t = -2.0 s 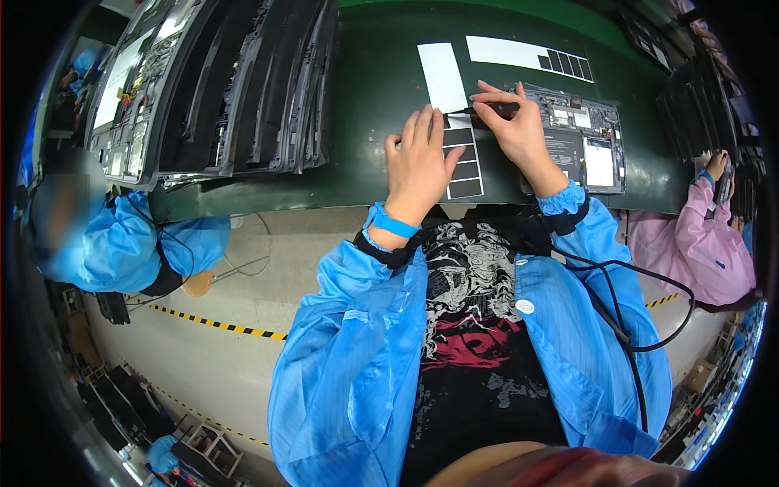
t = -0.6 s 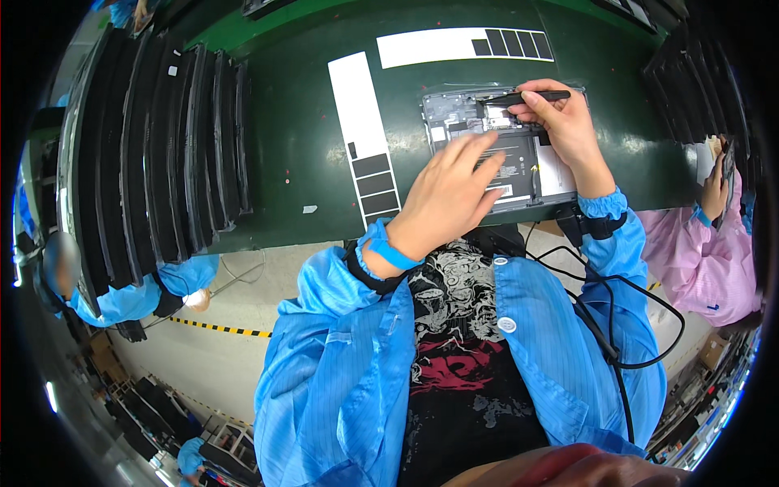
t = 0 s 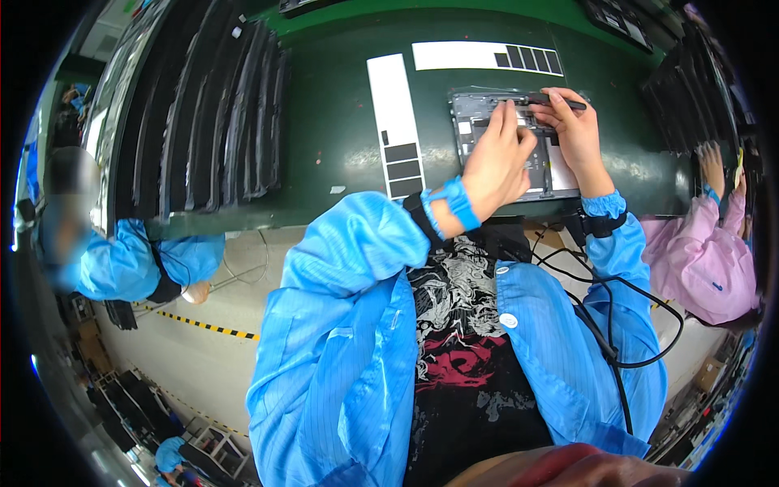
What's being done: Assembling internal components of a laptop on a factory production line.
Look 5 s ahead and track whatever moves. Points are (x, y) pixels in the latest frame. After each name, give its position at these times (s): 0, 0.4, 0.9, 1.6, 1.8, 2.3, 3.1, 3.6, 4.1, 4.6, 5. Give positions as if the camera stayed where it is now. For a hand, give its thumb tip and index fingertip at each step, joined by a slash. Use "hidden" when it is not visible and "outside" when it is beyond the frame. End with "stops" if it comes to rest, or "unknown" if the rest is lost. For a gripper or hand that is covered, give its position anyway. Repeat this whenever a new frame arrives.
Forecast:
black tweezers: (548, 101) (437, 115) (433, 115) (598, 122) (619, 129) (588, 122) (590, 119) (638, 132) (613, 121) outside (515, 17)
open laptop chassis: (521, 146) (521, 146) (521, 146) (521, 146) (521, 146) (521, 146) (521, 146) (521, 146) (541, 120) outside outside
open laptop chassis: (618, 22) (618, 22) (618, 22) (618, 22) (618, 22) (618, 22) (618, 22) (618, 22) (618, 22) (618, 22) outside
black rectangular sticker: (400, 152) (400, 152) (397, 141) (565, 115) (567, 115) (574, 117) (574, 110) hidden hidden hidden hidden
left hand: (523, 171)/(519, 131) (402, 153)/(385, 117) (410, 152)/(389, 112) (464, 149)/(466, 118) (563, 171)/(563, 133) (581, 193)/(579, 159) (574, 191)/(575, 145) (553, 187)/(559, 146) (469, 196)/(459, 157) (416, 176)/(396, 139) (419, 179)/(401, 140)
right hand: (555, 94)/(544, 90) (429, 114)/(432, 108) (423, 113)/(427, 108) (594, 118)/(588, 110) (611, 117)/(602, 110) (596, 119)/(585, 115) (595, 115)/(585, 111) (628, 121)/(614, 112) (610, 134)/(611, 120) outside (604, 19)/(616, 25)

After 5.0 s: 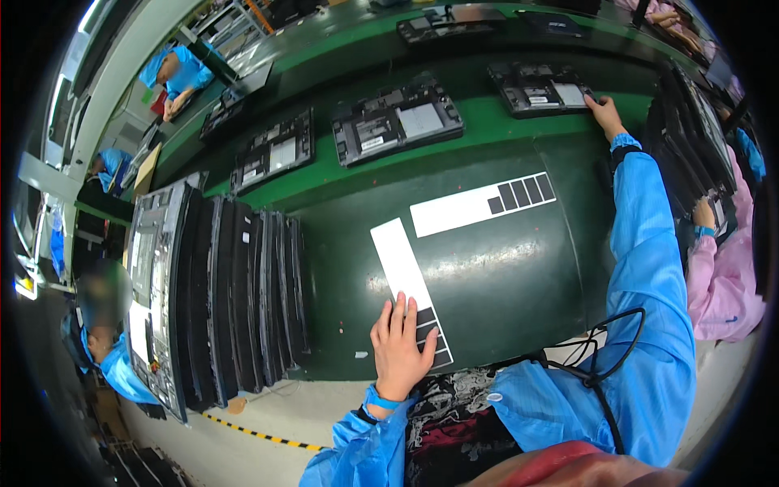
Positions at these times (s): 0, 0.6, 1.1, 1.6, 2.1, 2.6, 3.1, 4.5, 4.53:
black tweezers: (503, 137) (563, 208) (604, 274) (552, 173) (536, 173) (536, 178) (541, 179) (556, 221) (556, 221)
open laptop chassis: (542, 90) (563, 103) (516, 288) stops
left hand: (432, 331)/(412, 300) (434, 326)/(411, 297) (472, 324)/(448, 314) (505, 229)/(490, 207) (522, 229)/(501, 196) (519, 228)/(501, 197) (523, 228)/(504, 201) (515, 228)/(497, 236) (515, 228)/(497, 235)
right hand: (586, 90)/(598, 90) (633, 117)/(630, 109) (598, 278)/(598, 270) (551, 166)/(536, 172) (525, 170)/(523, 171) (524, 177)/(522, 177) (529, 175)/(524, 169) (551, 218)/(545, 215) (550, 218)/(545, 215)

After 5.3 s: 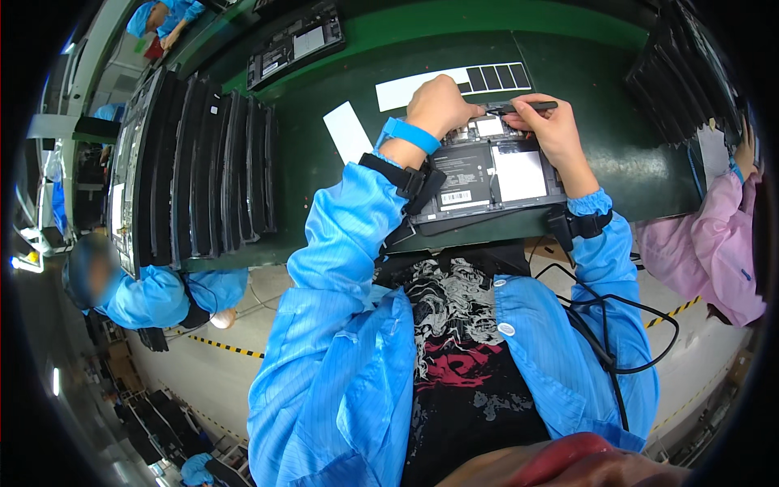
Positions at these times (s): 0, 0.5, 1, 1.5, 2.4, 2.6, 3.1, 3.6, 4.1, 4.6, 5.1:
black tweezers: (523, 107) (553, 97) (404, 153) (406, 161) (407, 162) (408, 161) (404, 165) (511, 109) (489, 110) stops
black rectangular sticker: hidden hidden (361, 192) (361, 192) (361, 192) (361, 192) (363, 191) (465, 124) (448, 123) stops
left hand: (480, 114)/(455, 110) (463, 120)/(437, 132) (379, 213)/(361, 180) (388, 205)/(372, 176) unknown
right hand: (515, 103)/(513, 102) (551, 90)/(542, 86) (395, 156)/(401, 147) (397, 158)/(402, 153) (396, 164)/(402, 156) (397, 162)/(402, 155) (393, 166)/(393, 158) (500, 101)/(493, 96) (482, 103)/(476, 103) stops

